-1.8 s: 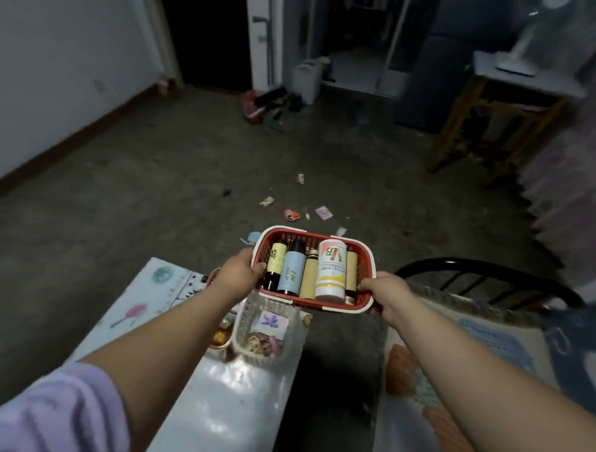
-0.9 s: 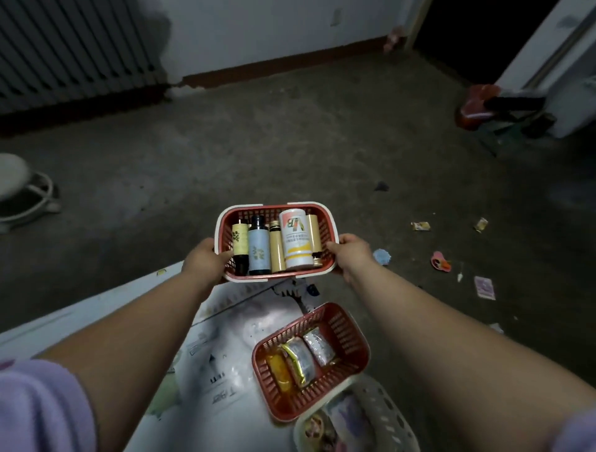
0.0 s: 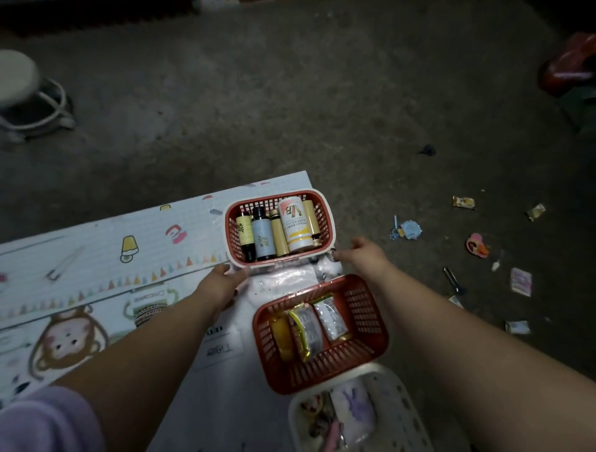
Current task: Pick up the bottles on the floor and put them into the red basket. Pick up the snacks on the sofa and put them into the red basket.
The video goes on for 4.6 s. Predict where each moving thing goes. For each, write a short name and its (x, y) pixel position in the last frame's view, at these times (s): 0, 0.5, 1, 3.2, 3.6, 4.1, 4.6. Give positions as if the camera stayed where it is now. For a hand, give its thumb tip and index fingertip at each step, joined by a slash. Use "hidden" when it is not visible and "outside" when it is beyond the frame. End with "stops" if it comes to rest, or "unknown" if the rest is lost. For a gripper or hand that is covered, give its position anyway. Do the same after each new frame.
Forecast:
red basket of snacks: (319, 333) (310, 318) (342, 296) outside outside outside outside
left hand: (250, 266)/(232, 266) (248, 330)/(251, 334) (266, 320)/(264, 289) outside outside outside outside
right hand: (331, 255)/(349, 242) (371, 306)/(370, 305) (461, 315)/(458, 307) outside unknown

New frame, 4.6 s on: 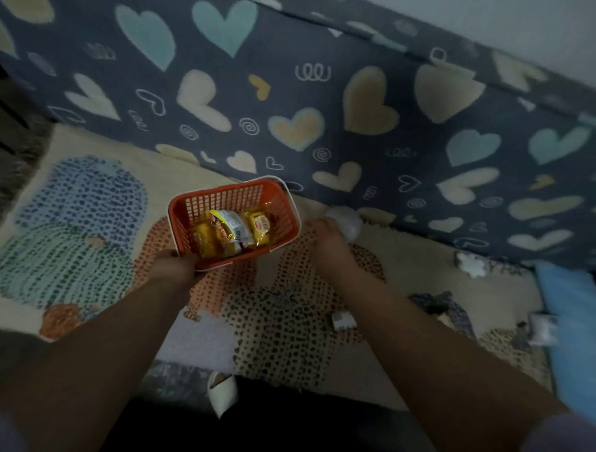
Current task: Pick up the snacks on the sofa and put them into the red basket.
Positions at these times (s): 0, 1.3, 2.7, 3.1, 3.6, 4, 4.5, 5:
red basket of snacks: (234, 222) (332, 308) (299, 339) (305, 342) (368, 319) (434, 303) (449, 313) (417, 314)
orange-yellow wrapped cake with barcode: hidden (404, 307) (478, 318) stops
small rice cracker packet: (344, 321) (344, 321) (339, 319) (331, 292) (342, 306) (450, 323) stops
left hand: (196, 260)/(191, 255) (328, 356)/(315, 353) (291, 385)/(289, 389) (300, 385)/(290, 383) (343, 364)/(332, 360) (411, 337)/(405, 332) (432, 340)/(415, 336) (408, 352)/(397, 347)
right hand: (305, 235)/(304, 228) (408, 313)/(389, 293) (364, 339)/(347, 327) (351, 335)/(335, 317) (377, 351)/(357, 325) (472, 337)/(456, 304) (499, 357)/(486, 339) (445, 355)/(436, 338)

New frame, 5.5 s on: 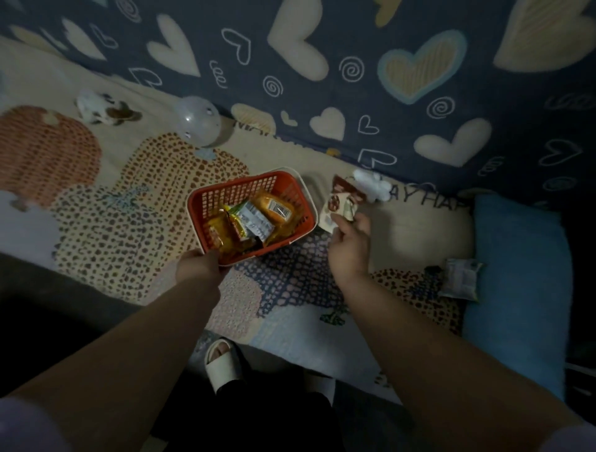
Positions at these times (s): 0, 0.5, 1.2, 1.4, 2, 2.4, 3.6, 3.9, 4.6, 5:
red basket of snacks: (252, 216) (347, 203) (449, 220) (427, 204) (397, 221) (375, 225) (122, 178) (25, 200) outside outside
cream and brown snack packet: (341, 205) (338, 206) (408, 218) outside stops
white snack bag with yellow edge: (460, 279) (460, 279) (460, 279) (460, 276) (461, 269) (471, 231) outside stops
left hand: (217, 253)/(213, 251) (320, 240)/(317, 233) (408, 241)/(396, 233) (391, 235)/(380, 228) (364, 251)/(367, 244) (344, 254)/(342, 248) (85, 264)/(82, 241) outside outside outside
right hand: (338, 232)/(334, 216) (366, 224)/(347, 207) (446, 230)/(434, 202) (484, 231)/(500, 211) (441, 282)/(451, 274) (465, 240)/(456, 226) (210, 138)/(235, 109) (112, 148)/(117, 161) outside outside

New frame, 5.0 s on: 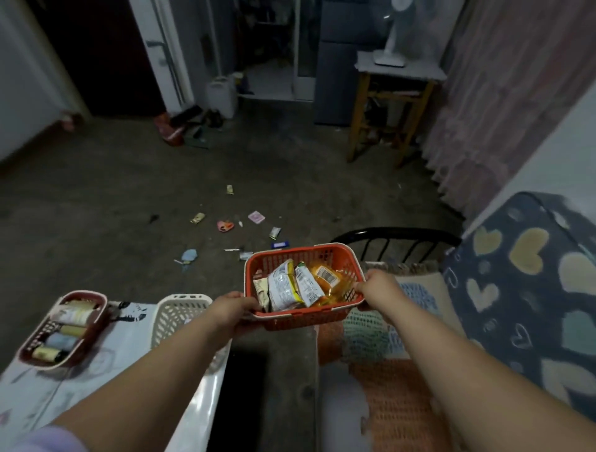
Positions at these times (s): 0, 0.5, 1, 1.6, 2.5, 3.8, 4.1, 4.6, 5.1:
red basket of snacks: (304, 284) (264, 206) (233, 141) (221, 138) (225, 199) (224, 206) (216, 204) (210, 206) (202, 220)
small rice cracker packet: (275, 232) (275, 232) (275, 232) (275, 232) (275, 232) (234, 202) (225, 204) (209, 196) (209, 196)
left hand: (260, 310)/(257, 302) (234, 222)/(232, 219) (211, 156)/(209, 151) (205, 149)/(204, 147) (217, 210)/(217, 209) (215, 215)/(214, 212) (208, 215)/(209, 210) (202, 217)/(203, 213) (197, 233)/(197, 229)
right hand: (356, 284)/(355, 288) (299, 200)/(302, 202) (261, 140)/(263, 142) (243, 135)/(245, 137) (241, 194)/(242, 194) (233, 198)/(234, 195) (228, 199)/(225, 197) (231, 224)/(227, 222) (253, 250)/(250, 254)

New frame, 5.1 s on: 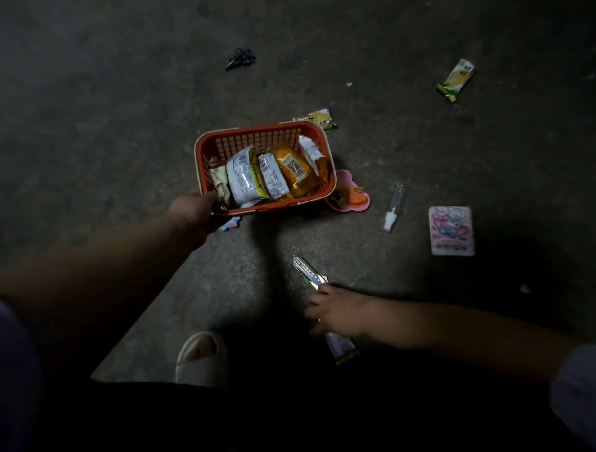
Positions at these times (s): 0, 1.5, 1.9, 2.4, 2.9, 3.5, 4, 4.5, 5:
red basket of snacks: (264, 168) (310, 107) (303, 95) (307, 93) (335, 69) (335, 68) (295, 71) (210, 94) (215, 118)
small rice cracker packet: (341, 345) (342, 96) (342, 96) (342, 72) (285, 57) stops
yellow and white rice cracker packet: (456, 80) (456, 80) (456, 80) (456, 80) (447, 71) (435, 58) (308, 70) (219, 84) (219, 84)
yellow and white rice cracker packet: (318, 118) (318, 118) (318, 118) (318, 118) (318, 118) (318, 118) (318, 118) (307, 117) (302, 105)
left hand: (221, 204)/(223, 196) (262, 133)/(269, 123) (275, 128)/(277, 124) (293, 126)/(287, 108) (306, 102)/(304, 86) (309, 99)/(305, 84) (276, 104)/(270, 88) (205, 133)/(199, 121) (201, 159)/(197, 143)
right hand: (347, 339)/(333, 336) (376, 109)/(375, 71) (372, 95)/(374, 68) (351, 89)/(345, 77) (433, 61)/(428, 53) (420, 78)/(422, 67) (332, 75)/(315, 60) (324, 131)/(304, 113) (301, 116)/(290, 105)

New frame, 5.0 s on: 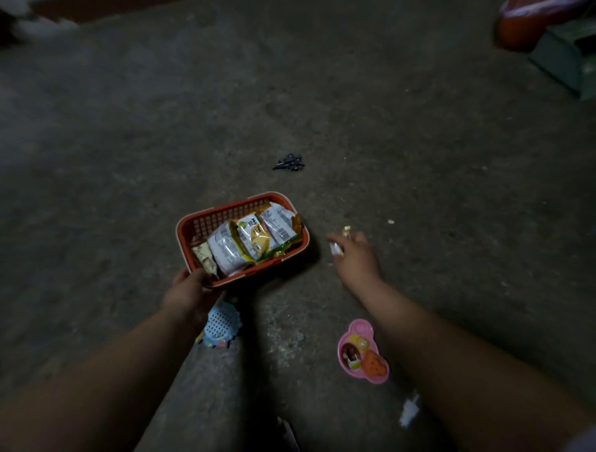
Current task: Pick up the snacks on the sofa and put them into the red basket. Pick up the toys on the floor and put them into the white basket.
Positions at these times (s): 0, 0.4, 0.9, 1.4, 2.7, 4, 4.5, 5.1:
red basket of snacks: (243, 239) (297, 241) (315, 244) (315, 235) hidden hidden hidden hidden
yellow and white rice cracker packet: (340, 242) (287, 222) (288, 245) hidden hidden hidden hidden hidden
left hand: (212, 278)/(213, 263) (257, 273)/(262, 252) (269, 269)/(276, 249) (272, 245)/(278, 234) unknown
right hand: (335, 252)/(326, 235) (274, 240)/(270, 214) (293, 245)/(288, 217) (351, 228)/(362, 231) unknown

